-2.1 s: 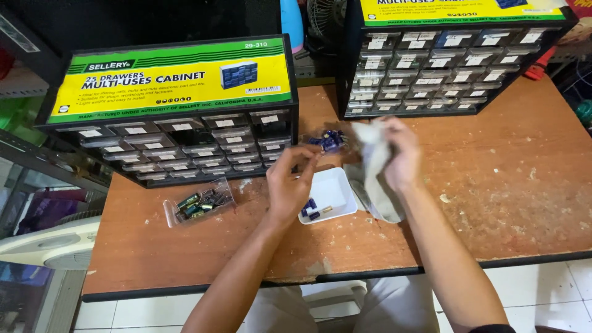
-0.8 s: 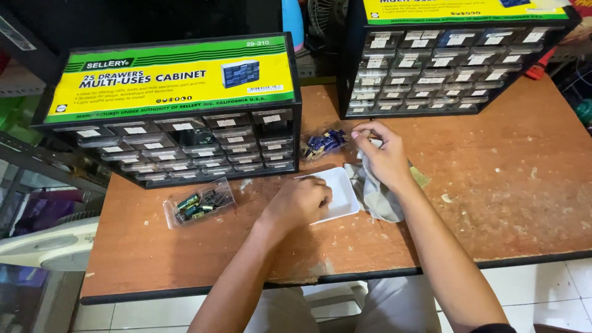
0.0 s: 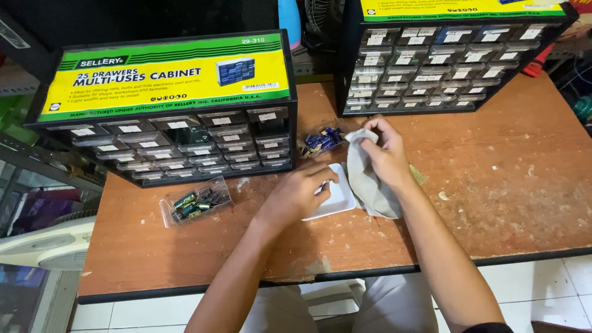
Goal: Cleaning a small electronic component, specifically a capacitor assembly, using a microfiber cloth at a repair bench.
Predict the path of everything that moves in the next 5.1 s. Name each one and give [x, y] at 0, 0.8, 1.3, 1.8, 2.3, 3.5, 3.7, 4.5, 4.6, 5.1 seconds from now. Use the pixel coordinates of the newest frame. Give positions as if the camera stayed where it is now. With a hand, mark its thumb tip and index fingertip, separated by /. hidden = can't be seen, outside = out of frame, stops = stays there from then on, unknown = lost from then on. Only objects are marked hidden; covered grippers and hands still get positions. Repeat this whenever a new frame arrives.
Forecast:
small blue capacitor: hidden [337, 147] [327, 143] [321, 146] hidden [347, 143] stops
left hand: [328, 186]/[335, 184] [355, 151]/[349, 139] [345, 152]/[332, 132] [338, 145]/[338, 138] [330, 143]/[330, 140] [338, 151]/[340, 147] [339, 151]/[338, 143] [339, 146]/[340, 140] stops
right hand: [362, 145]/[364, 139] [366, 125]/[370, 117] [354, 139]/[370, 124] [362, 133]/[364, 124] [353, 143]/[357, 149] [348, 138]/[355, 148] [348, 137]/[354, 143] [357, 144]/[356, 127] [350, 149]/[349, 129] [349, 148]/[352, 131]

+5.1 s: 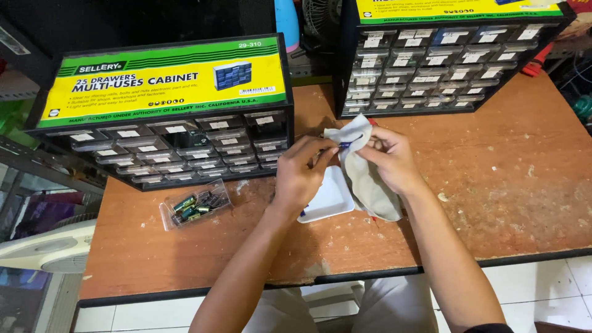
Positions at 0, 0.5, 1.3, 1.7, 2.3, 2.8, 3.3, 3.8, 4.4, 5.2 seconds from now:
light grey microfiber cloth: [366, 172] [366, 171] [363, 174] [365, 171] [363, 172] [363, 175] [364, 175] [363, 172] [361, 173] [357, 179]
left hand: [336, 147]/[337, 143] [336, 150]/[336, 141] [334, 149]/[331, 144] [335, 150]/[332, 144] [335, 148]/[330, 142] [334, 148]/[330, 142] [335, 152]/[331, 149] [334, 150]/[331, 149] [331, 149]/[326, 146] [329, 150]/[327, 146]
right hand: [348, 149]/[351, 132] [350, 150]/[353, 131] [343, 154]/[345, 135] [353, 145]/[355, 130] [354, 147]/[353, 136] [357, 147]/[352, 138] [353, 150]/[351, 139] [353, 147]/[353, 137] [345, 150]/[345, 136] [336, 157]/[340, 152]

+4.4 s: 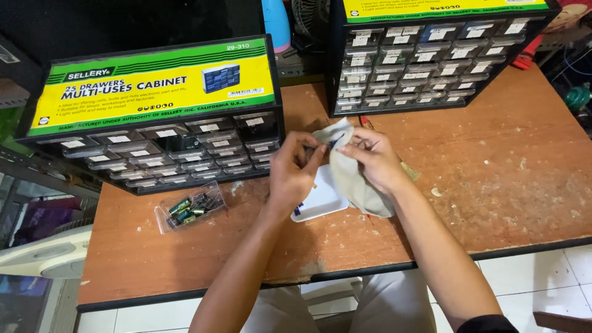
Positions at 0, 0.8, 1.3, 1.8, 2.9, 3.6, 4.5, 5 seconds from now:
light grey microfiber cloth: [353, 172] [349, 179] [354, 172] [357, 171] [355, 171] [353, 174] [354, 175] [363, 163]
left hand: [323, 150]/[317, 147] [321, 151]/[319, 147] [326, 149]/[329, 139] [328, 146]/[330, 138] [327, 143]/[328, 135] [332, 150]/[335, 146] [333, 154]/[329, 144] [329, 148]/[326, 136]
right hand: [337, 150]/[336, 136] [328, 157]/[332, 152] [340, 145]/[343, 137] [343, 147]/[345, 136] [341, 148]/[342, 138] [335, 147]/[343, 142] [329, 143]/[338, 153] [355, 127]/[358, 127]

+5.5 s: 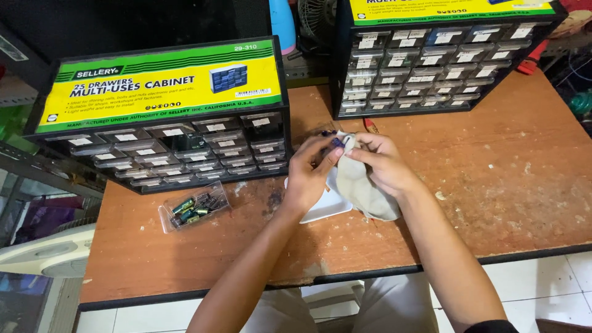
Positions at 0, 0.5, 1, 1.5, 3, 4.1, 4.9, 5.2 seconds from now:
small blue capacitor: [338, 142] [342, 145] [340, 145] hidden [340, 145] [346, 152] [341, 143] [338, 144]
left hand: [340, 149]/[337, 133] [342, 151]/[340, 144] [341, 153]/[339, 145] [339, 150]/[338, 145] [332, 149]/[334, 143] [340, 155]/[340, 147] [333, 148]/[337, 140] [334, 154]/[334, 143]
right hand: [343, 151]/[342, 146] [345, 150]/[346, 138] [340, 142]/[344, 135] [348, 141]/[352, 134] [342, 143]/[347, 134] [351, 154]/[351, 143] [336, 148]/[347, 156] [335, 144]/[348, 160]

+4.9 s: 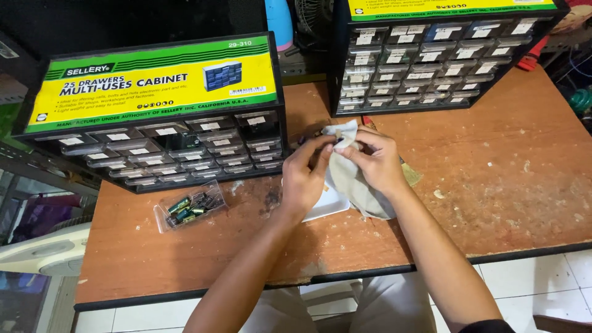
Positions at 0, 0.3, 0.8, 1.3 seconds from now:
right hand: [332, 147]/[343, 154] [331, 143]/[344, 158] [330, 149]/[336, 156] [333, 136]/[341, 141]

